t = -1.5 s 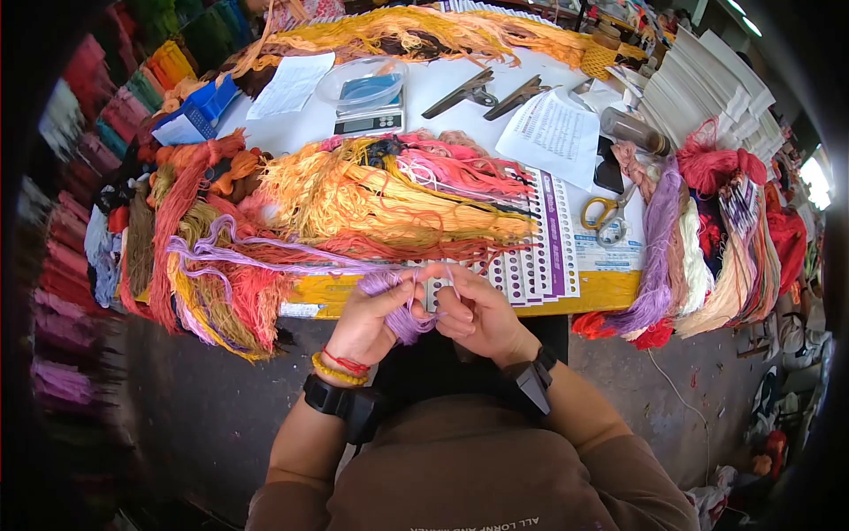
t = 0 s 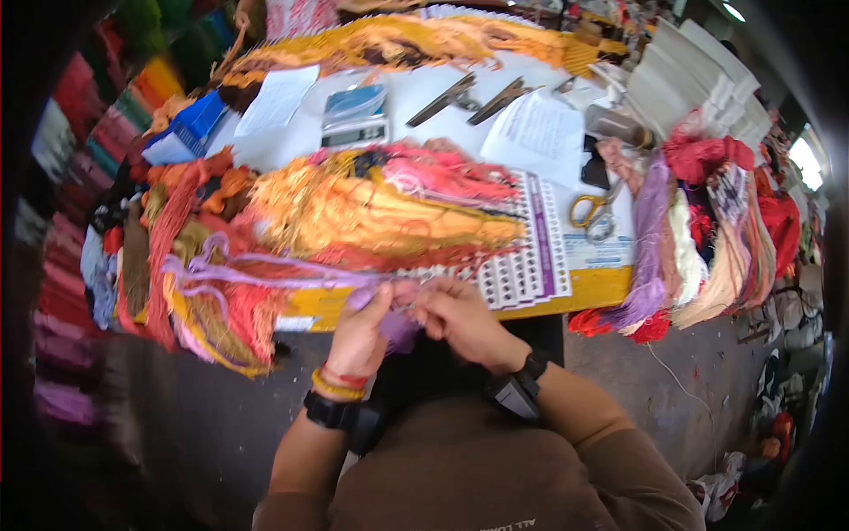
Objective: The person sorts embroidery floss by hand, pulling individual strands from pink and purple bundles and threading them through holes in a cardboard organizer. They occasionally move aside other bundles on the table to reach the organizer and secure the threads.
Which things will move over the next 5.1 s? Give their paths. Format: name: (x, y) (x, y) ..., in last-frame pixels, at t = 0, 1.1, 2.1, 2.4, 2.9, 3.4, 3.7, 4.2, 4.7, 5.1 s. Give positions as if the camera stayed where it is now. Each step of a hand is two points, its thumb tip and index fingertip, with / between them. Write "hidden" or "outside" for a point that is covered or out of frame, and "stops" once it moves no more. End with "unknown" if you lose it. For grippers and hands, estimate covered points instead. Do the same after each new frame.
purple floss bundle: (391, 316) (377, 384) (389, 273) (388, 269) (386, 270) (342, 275) (341, 277) (388, 304) (301, 309) (269, 322)
purple floss strand: hidden (619, 350) (549, 265) (549, 265) (533, 274) (412, 276) (406, 277) (403, 281) (351, 276) hidden
left hand: (388, 289)/(412, 289) (203, 380)/(205, 381) (414, 268)/(419, 279) (413, 273)/(421, 270) (423, 271)/(429, 275) (372, 281)/(372, 281) (376, 279)/(377, 281) (396, 270)/(411, 274) (262, 246)/(260, 264) (234, 249)/(257, 255)
right hand: (420, 296)/(413, 301) (793, 252)/(786, 242) (432, 273)/(437, 273) (431, 275)/(435, 266) (425, 272)/(431, 261) (441, 286)/(448, 277) (441, 287)/(449, 282) (419, 285)/(426, 282) (432, 271)/(442, 271) (429, 269)/(437, 270)

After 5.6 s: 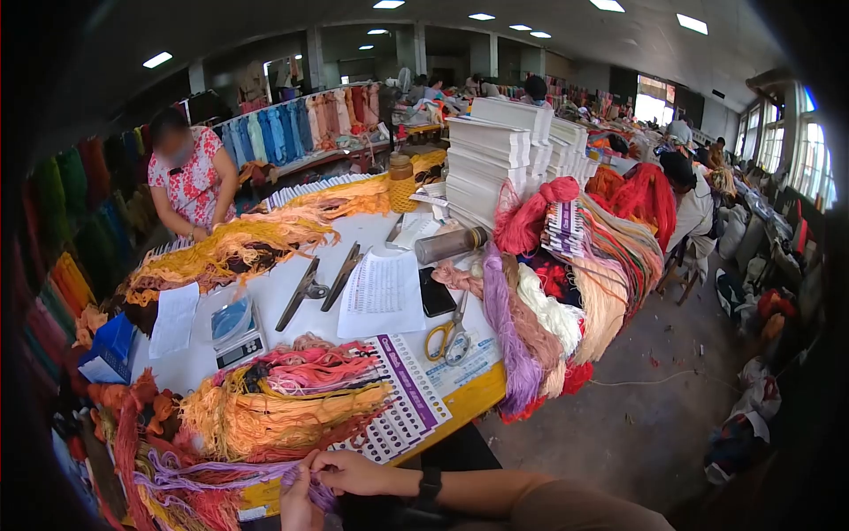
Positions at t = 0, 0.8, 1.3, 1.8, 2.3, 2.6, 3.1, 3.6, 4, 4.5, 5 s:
purple floss bundle: (312, 487) (306, 486) (302, 490) (301, 493) (308, 494) (308, 493) (289, 507) outside outside (324, 478) (318, 467)
purple floss strand: hidden hidden hidden hidden hidden hidden (332, 468) (529, 377) (468, 386) (413, 416) (423, 428)
left hand: (298, 464)/(318, 460) (295, 469)/(306, 463) (302, 477)/(302, 463) (294, 475)/(309, 466) (291, 471)/(317, 463) (307, 477)/(320, 466) (262, 482)/(278, 490) outside (271, 484)/(284, 487) (317, 445)/(333, 450) (326, 445)/(332, 448)
right hand: (316, 477)/(316, 478) (319, 476)/(324, 484) (325, 486)/(327, 487) (328, 469)/(326, 477) (314, 478)/(314, 480) (318, 482)/(319, 485) (344, 446)/(347, 446) (619, 260)/(617, 263) (396, 401)/(395, 401) (341, 444)/(346, 442) (338, 441)/(343, 441)

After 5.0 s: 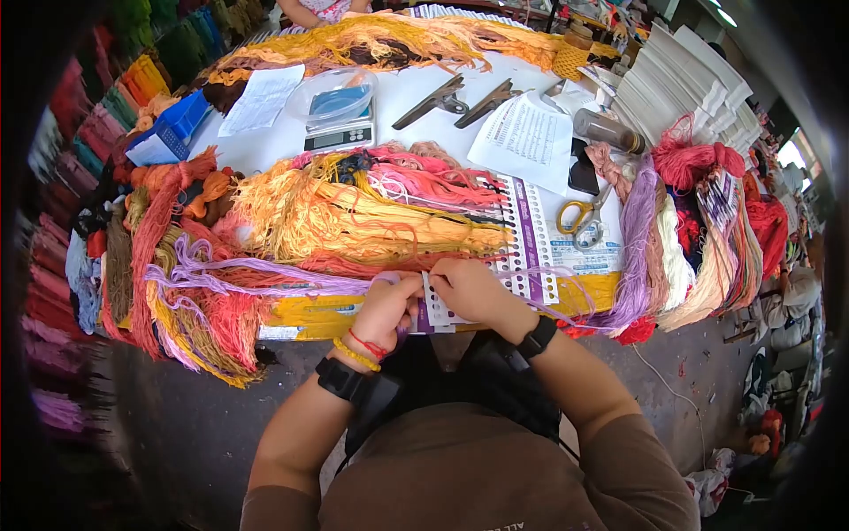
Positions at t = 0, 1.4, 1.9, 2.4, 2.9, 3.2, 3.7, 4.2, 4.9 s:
purple floss bundle: (395, 303) (351, 281) (390, 322) (289, 325) (337, 338) (398, 335) (393, 332) (376, 336) (375, 332)
purple floss strand: (544, 305) (415, 285) (419, 290) (337, 285) hidden hidden hidden hidden hidden
left hand: (420, 277)/(423, 284) (392, 283)/(391, 282) (408, 278)/(427, 282) (254, 263)/(252, 282) (315, 280)/(345, 282) (393, 294)/(421, 293) (389, 298)/(413, 295) (373, 297)/(399, 298) (379, 299)/(403, 301)
right hand: (436, 278)/(439, 279) (450, 297)/(454, 287) (434, 293)/(441, 291) (441, 274)/(451, 278) (418, 290)/(422, 288) (404, 319)/(406, 317) (412, 319)/(409, 321) (409, 325)/(407, 329) (422, 306)/(413, 318)

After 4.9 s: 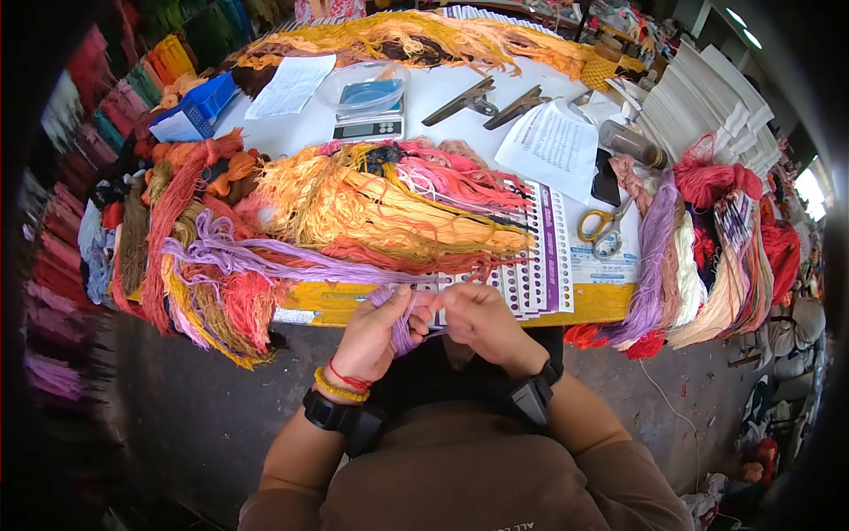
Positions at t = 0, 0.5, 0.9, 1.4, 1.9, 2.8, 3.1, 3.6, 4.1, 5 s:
purple floss bundle: (397, 321) (409, 328) (409, 327) (412, 329) (403, 323) (276, 363) (296, 393) (418, 320) (434, 310) (438, 271)
purple floss strand: hidden hidden hidden hidden hidden (620, 307) (641, 299) (583, 294) (566, 289) (565, 291)
left hand: (404, 288)/(427, 292) (400, 284)/(434, 285) (395, 284)/(436, 289) (398, 286)/(437, 287) (398, 291)/(423, 288) (155, 350)/(162, 353) (274, 310)/(278, 320) (441, 278)/(452, 286) (455, 272)/(461, 281) (465, 276)/(465, 283)
right hand: (446, 298)/(436, 310) (417, 317)/(411, 311) (427, 310)/(427, 311) (419, 322)/(415, 317) (429, 314)/(427, 314) (739, 269)/(737, 262) (650, 241)/(647, 239) (500, 241)/(501, 239) (471, 276)/(476, 276) (474, 274)/(479, 267)

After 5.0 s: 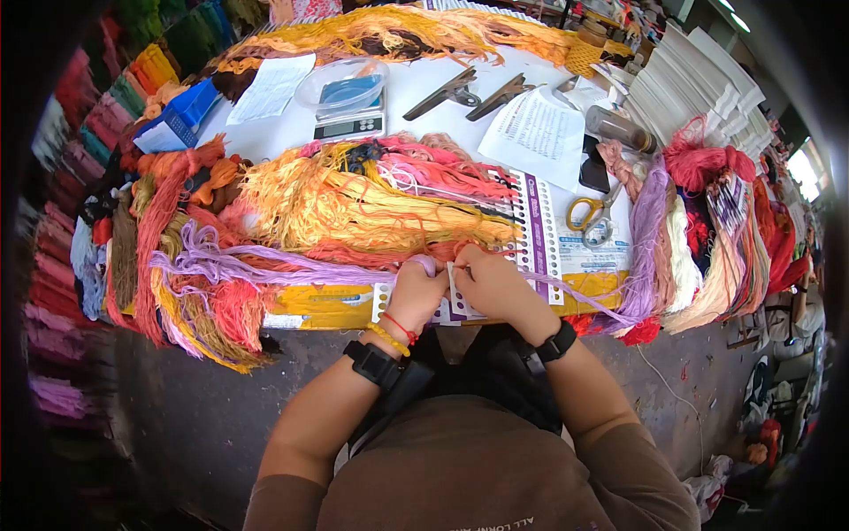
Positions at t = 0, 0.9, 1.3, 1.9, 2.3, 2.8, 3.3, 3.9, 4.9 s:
purple floss bundle: (423, 268) (391, 285) (416, 302) (292, 315) (299, 336) (410, 320) (408, 323) (402, 319) (399, 319)
purple floss strand: (554, 283) (446, 277) (440, 283) (347, 273) hidden hidden hidden hidden hidden
left hand: (451, 272)/(451, 279) (420, 271)/(423, 278) (432, 266)/(450, 273) (245, 245)/(247, 265) (275, 235)/(302, 235) (406, 275)/(442, 281) (403, 277)/(443, 283) (393, 283)/(419, 281) (415, 303)/(420, 284)
right hand: (459, 270)/(464, 263) (462, 286)/(473, 275) (452, 279)/(459, 280) (471, 266)/(479, 267) (458, 274)/(461, 276) (425, 309)/(423, 304) (418, 324)/(422, 323) (427, 314)/(428, 316) (429, 315)/(427, 319)

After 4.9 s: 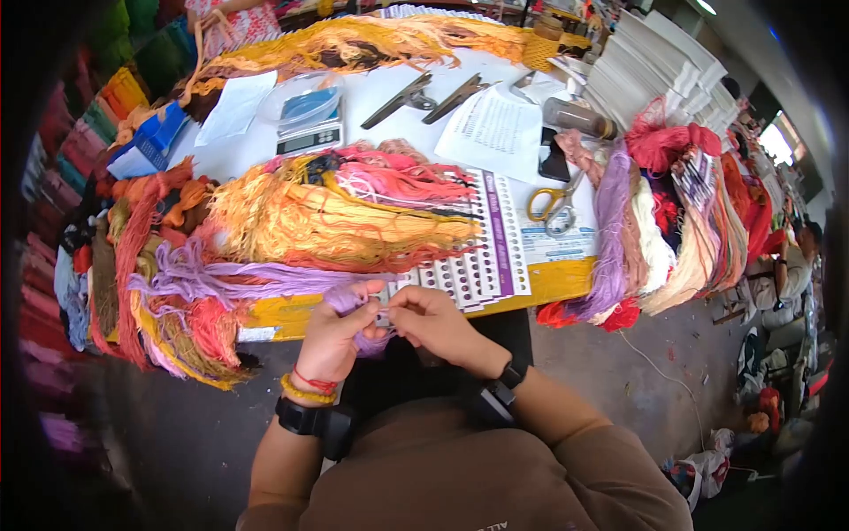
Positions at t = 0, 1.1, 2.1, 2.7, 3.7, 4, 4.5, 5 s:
purple floss bundle: (361, 320) (369, 319) (361, 313) (362, 311) (253, 375) (249, 413) (388, 323) (400, 296)
purple floss strand: hidden hidden hidden hidden (575, 279) (678, 310) (550, 281) (555, 281)
left hand: (373, 302)/(378, 285) (357, 285)/(386, 283) (373, 305)/(373, 279) (373, 305)/(374, 279) (156, 378)/(161, 384) (157, 384)/(164, 389) (400, 276)/(414, 284) (419, 271)/(423, 276)
right hand: (389, 314)/(388, 319) (381, 303)/(374, 298) (381, 308)/(383, 310) (384, 307)/(385, 309) (701, 229)/(695, 228) (738, 221)/(730, 218) (436, 274)/(440, 273) (434, 270)/(438, 272)

